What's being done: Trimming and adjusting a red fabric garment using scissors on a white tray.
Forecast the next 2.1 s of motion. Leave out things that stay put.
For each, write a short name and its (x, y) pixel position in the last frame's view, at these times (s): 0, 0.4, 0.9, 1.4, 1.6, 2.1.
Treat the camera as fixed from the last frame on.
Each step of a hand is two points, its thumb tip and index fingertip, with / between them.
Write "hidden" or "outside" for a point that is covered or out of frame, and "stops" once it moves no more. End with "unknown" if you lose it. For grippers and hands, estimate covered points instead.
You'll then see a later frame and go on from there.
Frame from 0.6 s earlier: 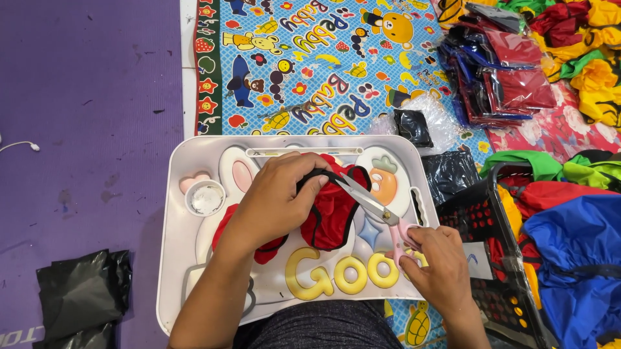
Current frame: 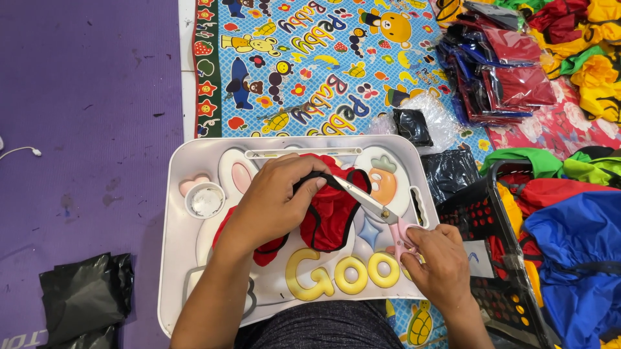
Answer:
red fabric garment with black trim: (315, 209) (315, 212) (315, 206) (314, 195) (316, 198) (335, 193)
pink-handled scissors: (388, 217) (386, 218) (416, 206) (417, 222) (416, 226) (406, 217)
left hand: (318, 184)/(328, 176) (319, 183)/(329, 177) (314, 179)/(329, 165) (318, 198)/(322, 170) (323, 208)/(326, 181) (328, 215)/(332, 191)
right hand: (405, 251)/(407, 232) (401, 255)/(405, 232) (422, 248)/(431, 226) (426, 255)/(432, 242) (428, 258)/(430, 249) (404, 226)/(420, 208)

